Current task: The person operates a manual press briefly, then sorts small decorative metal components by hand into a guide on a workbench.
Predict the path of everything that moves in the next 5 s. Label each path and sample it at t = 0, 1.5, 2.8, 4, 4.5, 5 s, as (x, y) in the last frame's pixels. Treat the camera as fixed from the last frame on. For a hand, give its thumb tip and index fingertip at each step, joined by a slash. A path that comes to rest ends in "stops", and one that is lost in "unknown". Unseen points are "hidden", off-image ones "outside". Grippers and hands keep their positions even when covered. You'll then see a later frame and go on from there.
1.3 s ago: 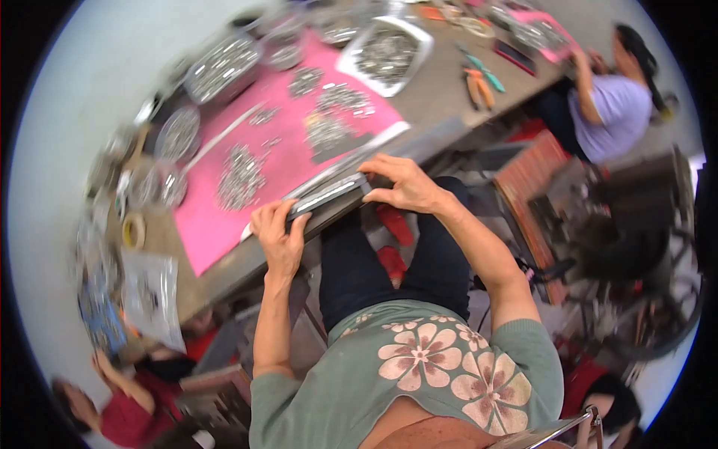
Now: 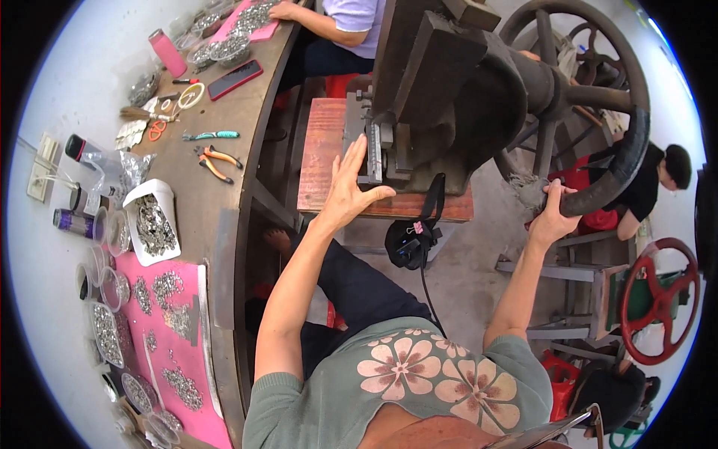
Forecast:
dark slotted metal guide jig: (374, 152) (377, 137) (236, 338) (224, 352) (219, 360) (218, 362)
narrow silver metal cover bar: (377, 149) (380, 136) (231, 341) (223, 418) stops
black press handwheel: (570, 101) (564, 96) (556, 136) stops
left hand: (394, 194)/(363, 139) (365, 138)/(350, 107) (240, 360)/(226, 362) (240, 415)/(236, 405) (231, 364)/(204, 371) (229, 364)/(205, 371)
right hand: (556, 180)/(564, 186) (621, 116)/(636, 108) (230, 315)/(215, 323) (227, 337)/(207, 329) (216, 334)/(208, 336) (169, 251)/(161, 251)

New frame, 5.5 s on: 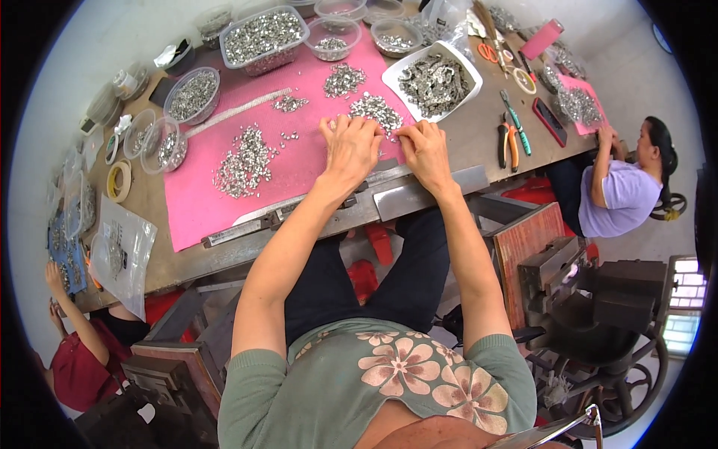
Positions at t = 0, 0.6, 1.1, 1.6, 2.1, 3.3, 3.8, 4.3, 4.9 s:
left hand: (379, 138)/(377, 134) (385, 135)/(384, 133) (385, 135)/(383, 132) (381, 135)/(379, 132) (329, 195)/(328, 191) (389, 138)/(392, 134) (366, 142)/(366, 139) (323, 199)/(320, 196) (333, 192)/(324, 181)
right hand: (402, 138)/(399, 134) (407, 146)/(409, 140) (403, 145)/(408, 142) (410, 143)/(414, 141) (347, 191)/(348, 186) (402, 143)/(402, 138) (401, 144)/(401, 139) (396, 139)/(395, 134) (395, 159)/(397, 156)

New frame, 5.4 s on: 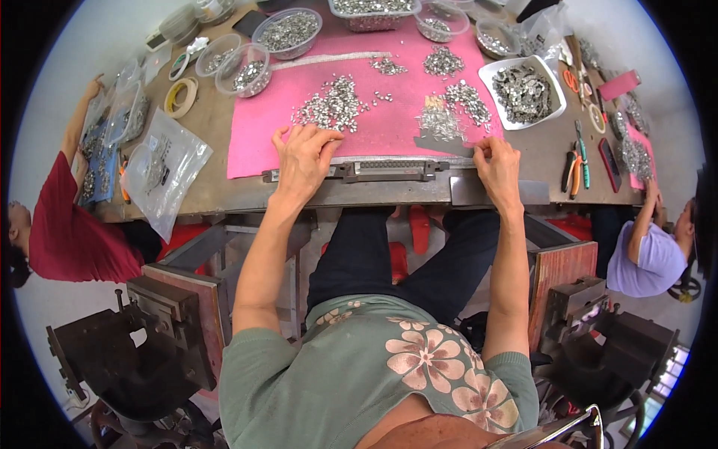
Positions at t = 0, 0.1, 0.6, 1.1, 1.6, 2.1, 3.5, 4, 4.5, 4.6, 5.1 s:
left hand: (335, 143)/(335, 140) (335, 144)/(335, 141) (334, 146)/(332, 142) (359, 166)/(359, 161) (359, 166)/(359, 161) (346, 144)/(340, 119) (348, 133)/(345, 130) (338, 149)/(336, 146) (343, 149)/(341, 145) (352, 154)/(350, 150) (370, 168)/(369, 164)
right hand: (475, 148)/(479, 148) (469, 146)/(471, 145) (411, 165)/(412, 163) (412, 167)/(414, 162) (407, 166)/(412, 159) (385, 144)/(378, 130) (370, 134)/(373, 129) (379, 168)/(380, 163) (360, 129)/(358, 124) (360, 129)/(360, 124) (390, 149)/(396, 145)

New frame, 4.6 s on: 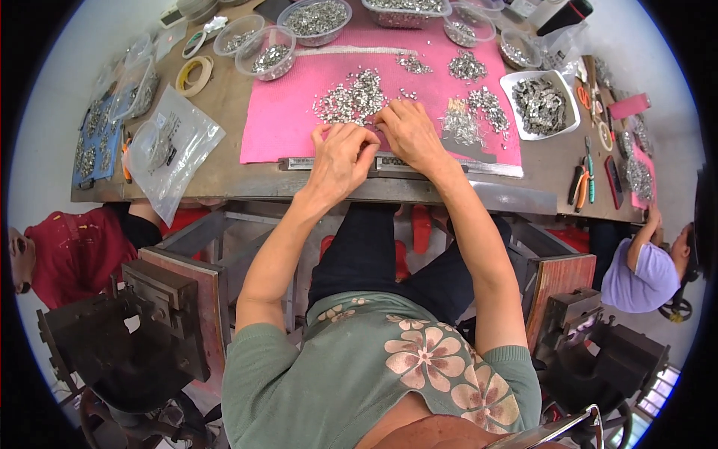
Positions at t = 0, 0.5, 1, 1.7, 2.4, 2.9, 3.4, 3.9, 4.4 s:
left hand: (373, 149)/(371, 145) (390, 165)/(390, 160) (374, 129)/(372, 126) (369, 132)/(367, 128) (400, 166)/(398, 161) (369, 127)/(368, 121) (371, 121)/(370, 118) (364, 130)/(363, 125) (360, 132)/(360, 129)
right hand: (382, 124)/(382, 120) (411, 148)/(418, 145) (405, 166)/(409, 161) (399, 148)/(397, 141) (393, 128)/(394, 123) (387, 126)/(391, 121) (417, 165)/(420, 161) (386, 128)/(389, 123) (375, 120)/(383, 117)

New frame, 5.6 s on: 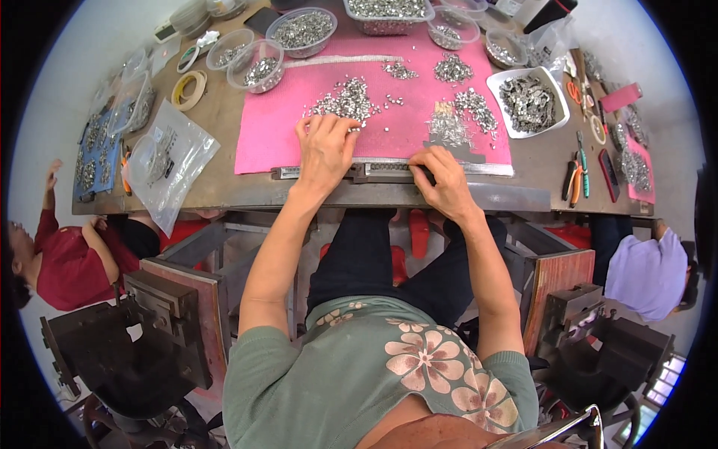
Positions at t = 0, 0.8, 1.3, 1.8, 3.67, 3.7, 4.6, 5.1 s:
left hand: (357, 135)/(357, 130) (359, 130)/(358, 127) (391, 143)/(390, 139) (382, 142)/(382, 138) (395, 131)/(388, 102) (395, 138)/(389, 110) (381, 128)/(384, 122) (383, 134)/(381, 126)
right hand: (413, 169)/(414, 164) (413, 170)/(414, 165) (427, 166)/(429, 159) (427, 166)/(429, 161) (407, 128)/(400, 106) (407, 135)/(399, 113) (392, 127)/(397, 122) (399, 127)/(401, 123)

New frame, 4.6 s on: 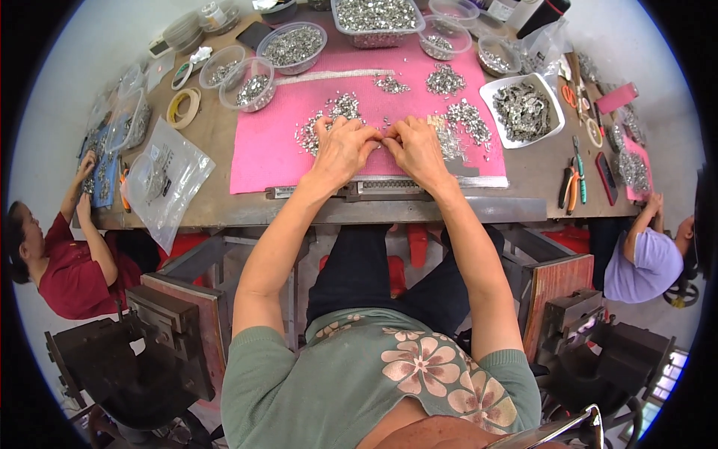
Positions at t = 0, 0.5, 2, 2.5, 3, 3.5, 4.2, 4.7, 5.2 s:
left hand: (374, 143)/(377, 137) (376, 149)/(373, 141) (368, 186)/(364, 181) (371, 182)/(367, 173) (367, 180)/(364, 175) (368, 182)/(365, 177) (372, 130)/(369, 124) (361, 152)/(359, 148) (361, 153)/(359, 148)
right hand: (385, 141)/(390, 136) (392, 141)/(394, 137) (383, 184)/(385, 179) (395, 159)/(394, 154) (394, 130)/(398, 128) (387, 180)/(386, 177) (384, 136)/(388, 130) (402, 159)/(404, 156) (391, 180)/(393, 177)

